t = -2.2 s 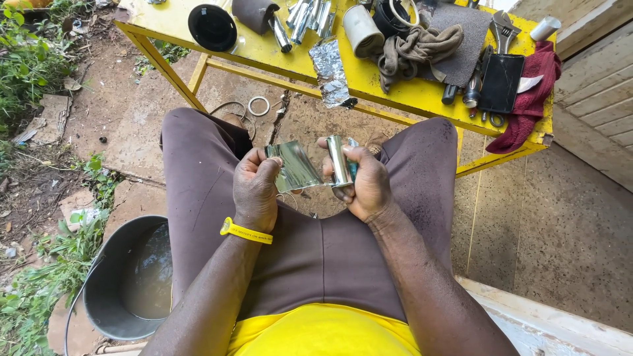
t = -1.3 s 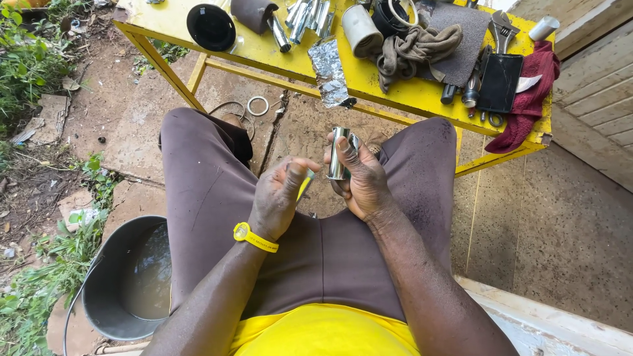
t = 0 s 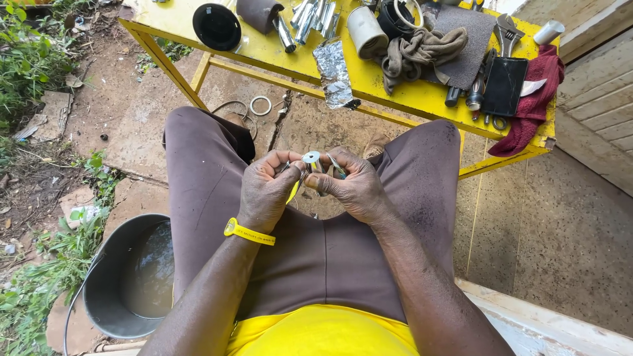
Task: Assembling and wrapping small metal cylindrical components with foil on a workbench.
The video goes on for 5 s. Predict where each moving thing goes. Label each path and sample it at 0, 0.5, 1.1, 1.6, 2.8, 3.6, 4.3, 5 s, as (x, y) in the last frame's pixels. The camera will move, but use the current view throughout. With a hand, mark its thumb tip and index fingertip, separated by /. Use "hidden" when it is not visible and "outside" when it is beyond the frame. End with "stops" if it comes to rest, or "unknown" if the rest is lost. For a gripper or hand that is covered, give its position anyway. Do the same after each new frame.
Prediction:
shiny foil-wound metal cylinder: (314, 168) (312, 178) (337, 160) (351, 151) (333, 161) (333, 176) (340, 172) (341, 168)
smooth silver foil piece: (294, 188) (294, 188) (290, 173) (333, 39) (341, 21) stops
small blade with teal wrapper: (337, 166) (332, 161) (359, 151) (374, 145) (357, 152) (346, 153) (350, 150) (350, 148)
left hand: (304, 162)/(304, 155) (305, 163)/(304, 160) (282, 152)/(298, 149) (328, 32)/(329, 29) (332, 162)/(325, 153) (319, 165)/(326, 146) (322, 160)/(329, 160) (329, 158)/(332, 158)
right hand: (301, 179)/(307, 166) (316, 162)/(307, 166) (344, 141)/(337, 154) (359, 136)/(351, 150) (340, 147)/(338, 154) (332, 144)/(328, 160) (339, 142)/(327, 161) (341, 142)/(333, 165)

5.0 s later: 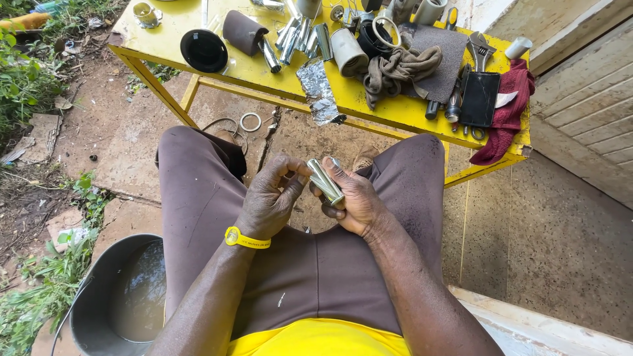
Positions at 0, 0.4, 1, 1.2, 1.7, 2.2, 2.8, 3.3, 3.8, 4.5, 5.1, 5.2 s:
shiny foil-wound metal cylinder: (326, 182) (326, 176) (329, 175) (330, 176) (324, 182) (333, 182) (317, 194) (334, 177) (347, 167) (345, 160) (374, 216) (375, 225)
smooth silver foil piece: hidden (312, 174) (314, 170) (313, 172) (313, 178) (310, 181) (300, 182) (284, 171) (297, 138) (306, 39) (289, 86) (289, 86)
small blade with teal wrapper: (335, 162) (346, 159) (349, 159) (346, 158) (340, 161) (344, 159) (331, 172) (347, 174) (363, 165) (367, 155) (429, 209) (444, 225)
left hand: (314, 173)/(317, 173) (301, 172)/(308, 162) (318, 182)/(311, 190) (318, 185)/(312, 191) (312, 187)/(306, 192) (306, 189)/(298, 190) (300, 190)/(292, 188) (275, 179)/(264, 176) (296, 129)/(290, 136) (308, 56)/(296, 79) (356, 211)/(358, 197) (356, 216)/(357, 207)
right hand: (326, 156)/(319, 179) (334, 152)/(325, 165) (338, 153)/(329, 163) (339, 151)/(327, 165) (325, 163)/(326, 174) (333, 153)/(305, 144) (311, 168)/(302, 166) (338, 163)/(317, 160) (354, 156)/(340, 148) (345, 149)/(340, 150) (395, 209)/(396, 195) (407, 226)/(408, 208)

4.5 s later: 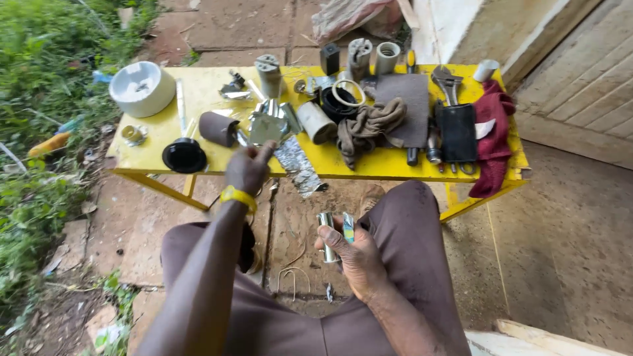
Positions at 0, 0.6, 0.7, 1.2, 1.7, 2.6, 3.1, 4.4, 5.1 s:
shiny foil-wound metal cylinder: (327, 237) (366, 298) (371, 304) (382, 311) (392, 317) (387, 319) (385, 314) (383, 309) (388, 307)
smooth silver foil piece: (267, 129) (259, 200) stops
small blade with teal wrapper: (348, 227) (420, 282) (441, 296) (434, 307) (422, 306) (414, 317) (408, 309) (401, 299) (400, 299)
left hand: (273, 141)/(267, 164) (345, 296)/(347, 275) (348, 299)/(349, 285) (388, 326)/(384, 297) (390, 332)/(387, 309) (397, 329)/(383, 310) (394, 320)/(384, 306) (387, 323)/(383, 308) (388, 324)/(387, 299)
right hand: (323, 229)/(322, 227) (384, 289)/(384, 268) (401, 305)/(401, 279) (401, 311)/(404, 288) (424, 320)/(419, 309) (415, 323)/(414, 301) (410, 319)/(408, 297) (404, 309)/(401, 292) (405, 308)/(401, 290)

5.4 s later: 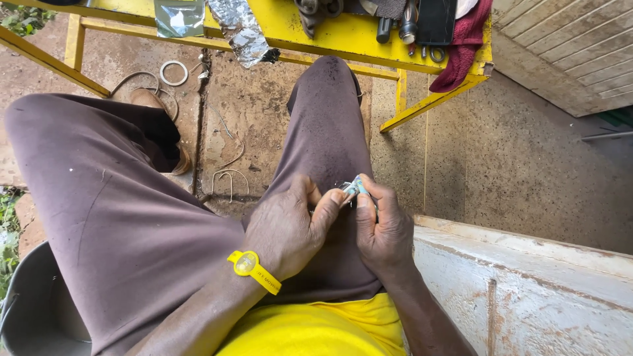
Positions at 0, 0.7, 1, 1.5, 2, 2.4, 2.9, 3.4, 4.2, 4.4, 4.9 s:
shiny foil-wound metal cylinder: (345, 196) (344, 195) (342, 191) (340, 184) (335, 184) (345, 173) (341, 156) (337, 155) (337, 153) (341, 154) (348, 151)
small blade with teal wrapper: (359, 186) (365, 187) (363, 184) (361, 179) (356, 176) (364, 172) (366, 155) (362, 152) (359, 145) stops
left hand: (339, 193)/(318, 205) (345, 206)/(332, 195) (345, 207)/(329, 195) (341, 201)/(327, 190) (342, 197)/(322, 184) (344, 179)/(328, 177) (343, 163)/(331, 155) (340, 162)/(328, 153) (340, 157)/(327, 151) (342, 164)/(328, 155) (344, 171)/(334, 162)
right hand: (365, 197)/(363, 180) (371, 199)/(369, 181) (368, 194)/(368, 177) (364, 189)/(364, 174) (359, 187)/(359, 172) (366, 183)/(367, 169) (370, 166)/(370, 151) (367, 161)/(367, 147) (362, 154)/(362, 141) stops

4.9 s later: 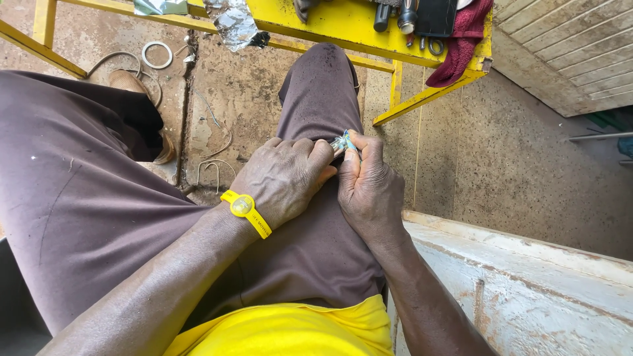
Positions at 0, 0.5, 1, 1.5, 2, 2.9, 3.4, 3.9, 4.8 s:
shiny foil-wound metal cylinder: (337, 147) (340, 159) (330, 160) (328, 155) (338, 153) (327, 160) (334, 152) (329, 163) (331, 158)
small blade with teal wrapper: (349, 141) (350, 156) (351, 152) (347, 149) (350, 146) (348, 151) (344, 147) (346, 156) (345, 149)
left hand: (332, 168)/(323, 158) (338, 156)/(319, 188) (333, 168)/(316, 165) (327, 157)/(313, 159) (328, 173)/(312, 163) (328, 165)/(319, 153) (323, 174)/(320, 160) (329, 157)/(311, 180) (326, 177)/(324, 162)
right hand: (353, 153)/(353, 138) (352, 166)/(354, 153) (353, 163)/(355, 149) (351, 158)/(351, 146) (354, 155)/(353, 143) (353, 160)/(351, 146) (348, 157)/(347, 146) (348, 166)/(350, 152) (349, 158)/(349, 147)

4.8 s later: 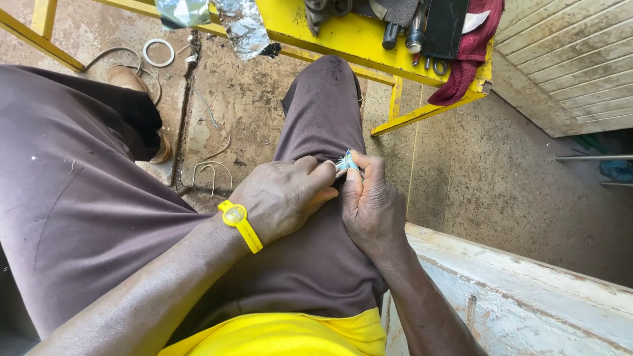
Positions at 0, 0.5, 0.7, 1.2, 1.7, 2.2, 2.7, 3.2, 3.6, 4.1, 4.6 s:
shiny foil-wound metal cylinder: (339, 171) (341, 179) (330, 178) (339, 170) (335, 172) (330, 173) (336, 162) (333, 167) (325, 171) (330, 172) (334, 171)
left hand: (333, 190)/(331, 175) (334, 172)/(324, 182) (335, 184)/(324, 175) (331, 185)/(332, 173) (330, 175)/(319, 175) (330, 187)/(323, 173) (328, 185)/(333, 163) (334, 170)/(324, 165) (330, 181)/(324, 169) (336, 190)/(329, 167) (330, 191)/(325, 174)

